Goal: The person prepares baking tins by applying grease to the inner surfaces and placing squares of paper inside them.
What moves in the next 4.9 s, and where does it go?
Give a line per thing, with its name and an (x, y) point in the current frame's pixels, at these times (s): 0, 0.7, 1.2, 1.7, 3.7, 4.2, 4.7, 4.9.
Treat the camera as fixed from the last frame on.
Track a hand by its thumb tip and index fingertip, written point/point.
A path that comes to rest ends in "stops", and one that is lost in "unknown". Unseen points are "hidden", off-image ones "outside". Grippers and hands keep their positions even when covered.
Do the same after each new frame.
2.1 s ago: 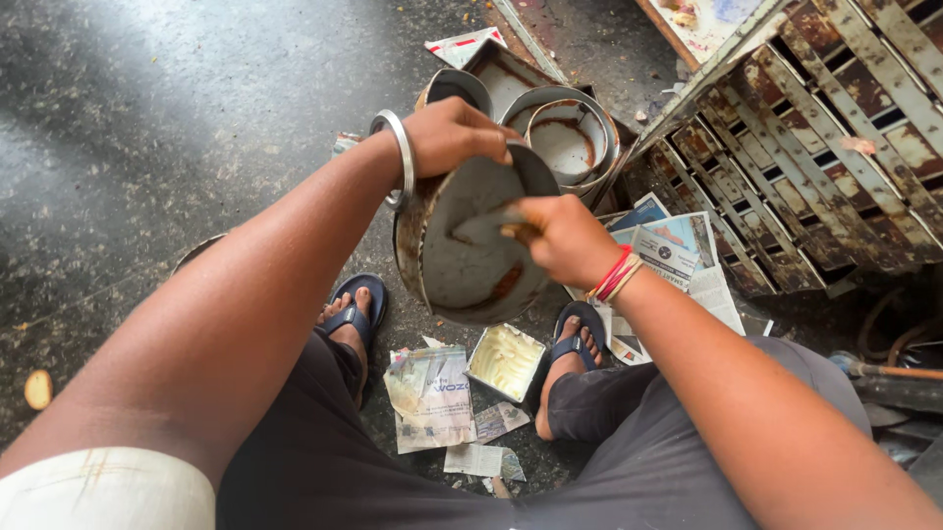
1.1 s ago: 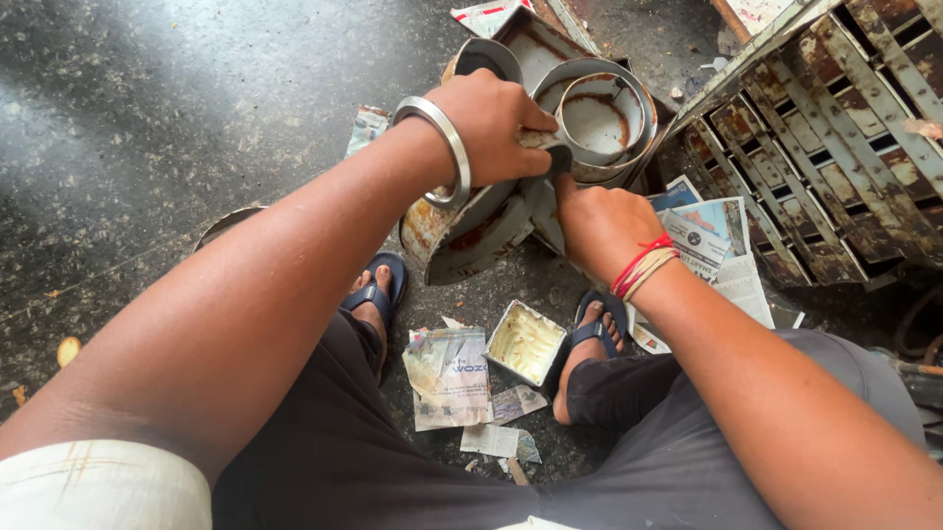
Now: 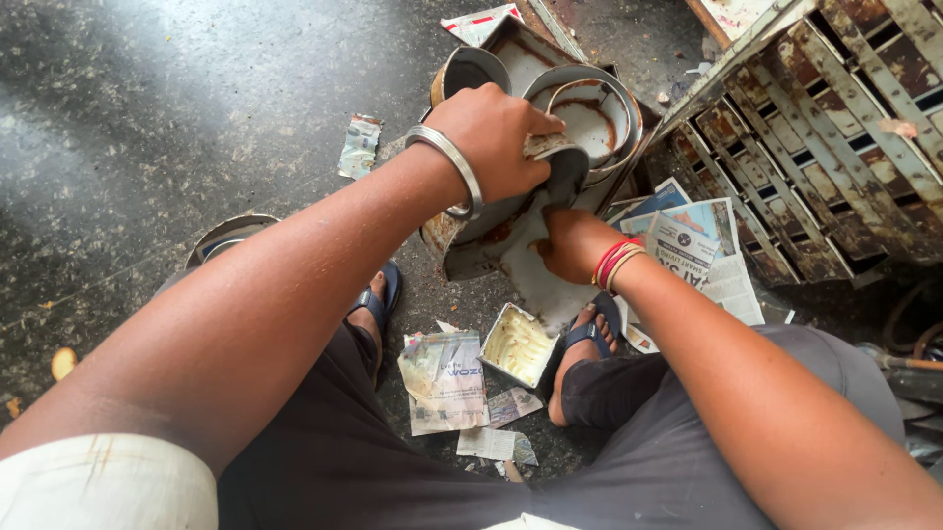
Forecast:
large round metal baking tin: (501, 206) (489, 185) (420, 53) (374, 17) (490, 146) (539, 177) (543, 181) (541, 187)
flat metal scraper: (545, 277) (569, 256) (594, 208) (596, 187) (542, 279) (515, 280) stops
left hand: (537, 169)/(556, 129) (503, 159)/(521, 80) (383, 98)/outside (348, 52)/outside (498, 115)/(464, 77) (550, 138)/(524, 108) (551, 144)/(526, 115) (553, 145)/(525, 119)
right hand: (534, 244)/(548, 223) (564, 232)/(581, 207) (590, 177)/(616, 160) (596, 149)/(619, 133) (565, 279)/(560, 255) (562, 328)/(523, 325) (589, 351)/(555, 339) (557, 348)/(529, 331)

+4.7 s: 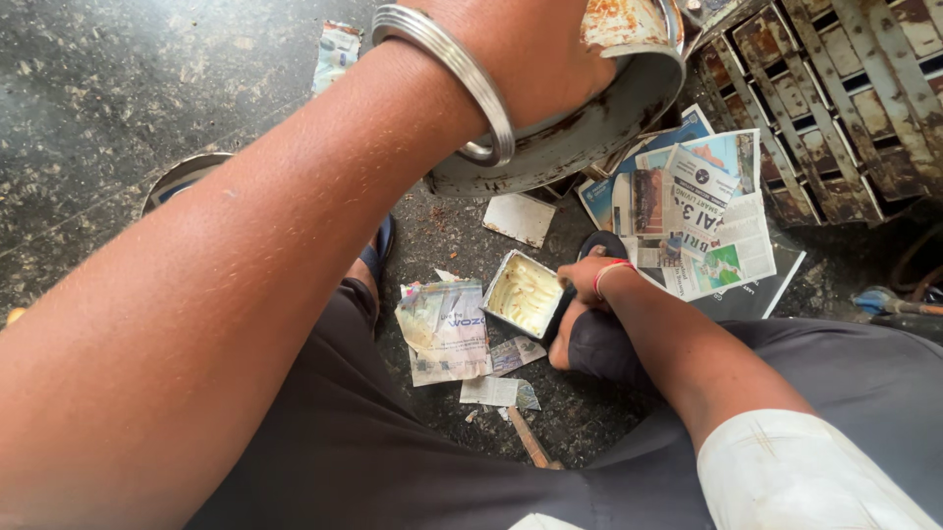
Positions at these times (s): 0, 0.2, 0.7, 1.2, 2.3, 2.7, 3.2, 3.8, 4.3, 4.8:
large round metal baking tin: (582, 110) (579, 118) (577, 116) (564, 117) (614, 134) (590, 82) (576, 95) (574, 70) (570, 107) (566, 112)
square metal tub of grease: (525, 294) (525, 294) (522, 296) (526, 301) (557, 318) stops
left hand: (598, 59)/(565, 17) (600, 62)/(563, 22) (598, 75)/(558, 33) (587, 73)/(559, 14) (581, 48)/outside (544, 1)/outside (561, 8)/outside outside (565, 21)/outside (563, 30)/outside
right hand: (597, 295)/(561, 281) (564, 292)/(534, 273) (572, 308)/(546, 298) (575, 315)/(547, 302) (567, 188)/(557, 105) (563, 184)/(577, 133) (601, 189)/(563, 129) (599, 181)/(574, 128) (651, 97)/(670, 164) (653, 136)/(632, 138)

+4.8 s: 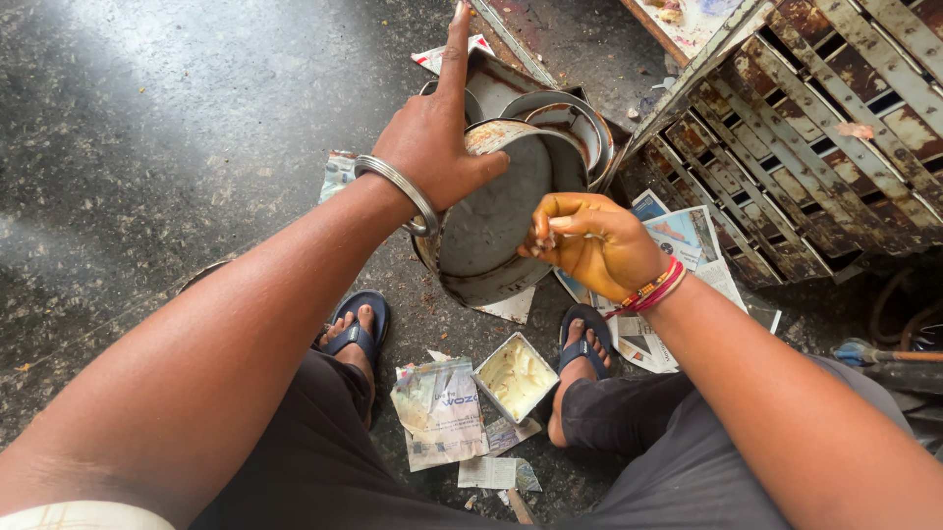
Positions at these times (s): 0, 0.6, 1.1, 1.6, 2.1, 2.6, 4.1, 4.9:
large round metal baking tin: (501, 212) (491, 204) (492, 204) (477, 203) (537, 211) (525, 200) (529, 210) (543, 174)
left hand: (492, 155)/(451, 5) (490, 145)/(461, 81) (496, 152)/(476, 102) (476, 152)/(445, 52) (488, 154)/(430, 40) (496, 148)/(445, 7) (504, 156)/(456, 16) (511, 127)/outside
right hand: (563, 225)/(549, 228) (544, 284)/(554, 301) (528, 378)/(516, 373) (526, 334)/(508, 343) (544, 227)/(518, 180) (527, 240)/(510, 195) (555, 209)/(546, 168) (504, 254)/(481, 230)

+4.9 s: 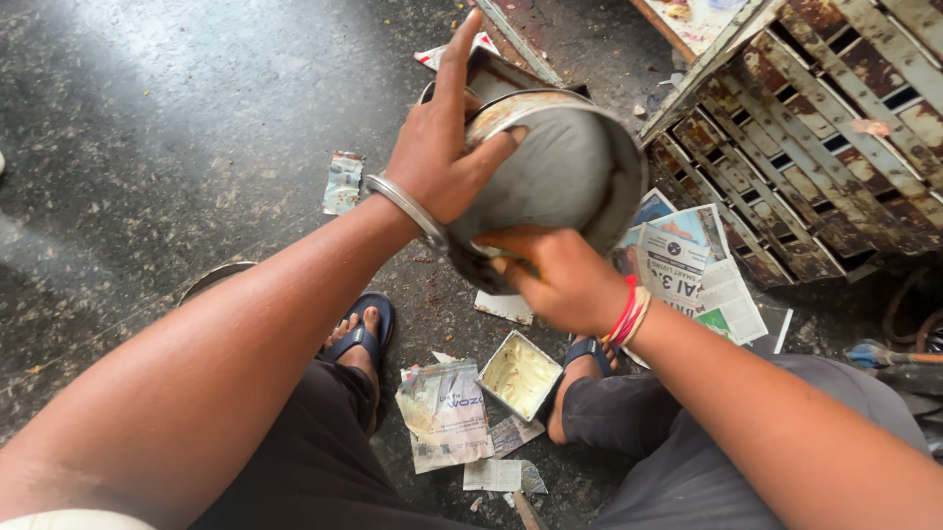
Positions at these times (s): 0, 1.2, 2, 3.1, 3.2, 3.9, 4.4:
large round metal baking tin: (545, 184) (545, 203) (533, 191) (539, 182) (539, 188) (563, 184) (556, 157)
left hand: (513, 136)/(463, 5) (527, 164)/(492, 21) (528, 153)/(479, 11) (486, 156)/(480, 102) (486, 158)/(490, 105) (516, 178)/(523, 116) (511, 150)/(512, 88)
right hand: (505, 264)/(482, 239) (483, 296)/(466, 245) (496, 305)/(487, 265) (478, 286)/(464, 251) (491, 303)/(483, 266) (509, 289)/(510, 257) (496, 276)/(495, 238)

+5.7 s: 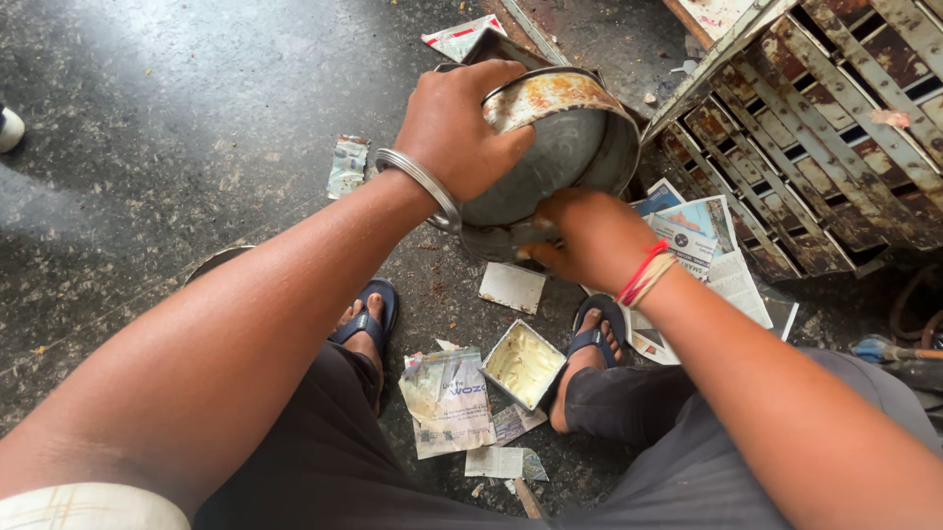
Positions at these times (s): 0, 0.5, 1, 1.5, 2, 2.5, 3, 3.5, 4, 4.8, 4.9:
large round metal baking tin: (545, 162) (542, 166) (545, 172) (552, 163) (519, 178) (563, 119) (562, 184) (558, 189) (558, 199) (589, 168) (549, 174)
left hand: (522, 129)/(519, 68) (518, 137)/(519, 72) (521, 141)/(520, 81) (521, 129)/(516, 72) (490, 126)/(479, 87) (518, 148)/(489, 76) (516, 177)/(524, 105) (526, 182)/(533, 112) (527, 202)/(537, 127) (560, 151)/(551, 90) (540, 138)/(517, 91)
right hand: (530, 252)/(547, 232) (542, 229)/(540, 234) (528, 220)/(543, 247) (533, 204)/(549, 196) (479, 298)/(463, 262) (495, 235)/(488, 211) (503, 287)/(511, 258) (507, 291)/(514, 258) (502, 296)/(506, 278) (469, 275)/(475, 233) (485, 290)/(474, 251)

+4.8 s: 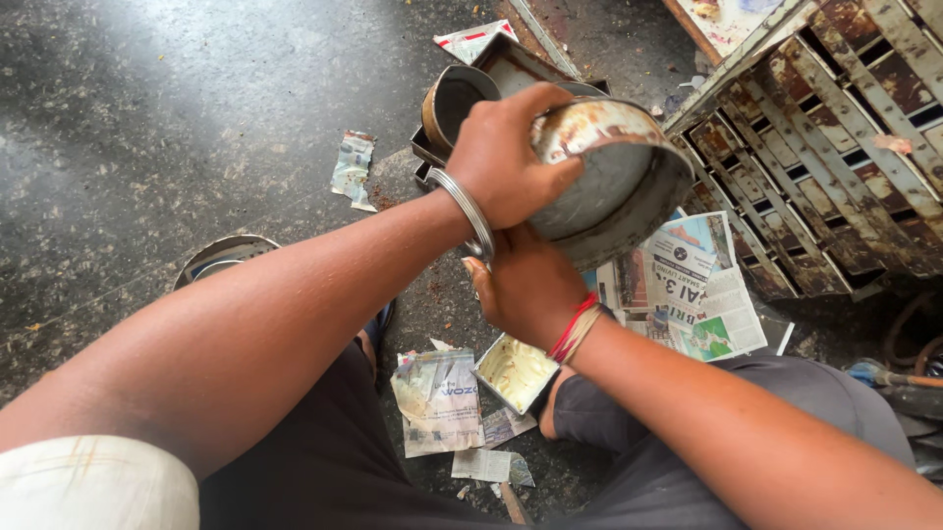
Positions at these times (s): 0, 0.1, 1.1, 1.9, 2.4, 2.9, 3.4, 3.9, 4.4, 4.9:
large round metal baking tin: (597, 180) (557, 183) (592, 105) (559, 152) (441, 214) (481, 217) (477, 230) (481, 245) (472, 250) (478, 233)
left hand: (569, 161)/(563, 101) (549, 148)/(529, 100) (552, 144)/(499, 36) (533, 158)/(493, 87) (469, 191)/(453, 141) (498, 195)/(479, 142) (497, 212)/(479, 159) (494, 233)/(487, 174) (482, 251)/(483, 186) (473, 238)/(478, 178)
right hand: (472, 278)/(480, 237) (487, 294)/(478, 255) (533, 226)/(523, 206) (526, 253)/(518, 243) (561, 268)/(579, 290) (578, 333)/(575, 327) (557, 360)/(559, 338) (522, 361)/(527, 325) (497, 333)/(520, 312) (567, 286)/(576, 275)

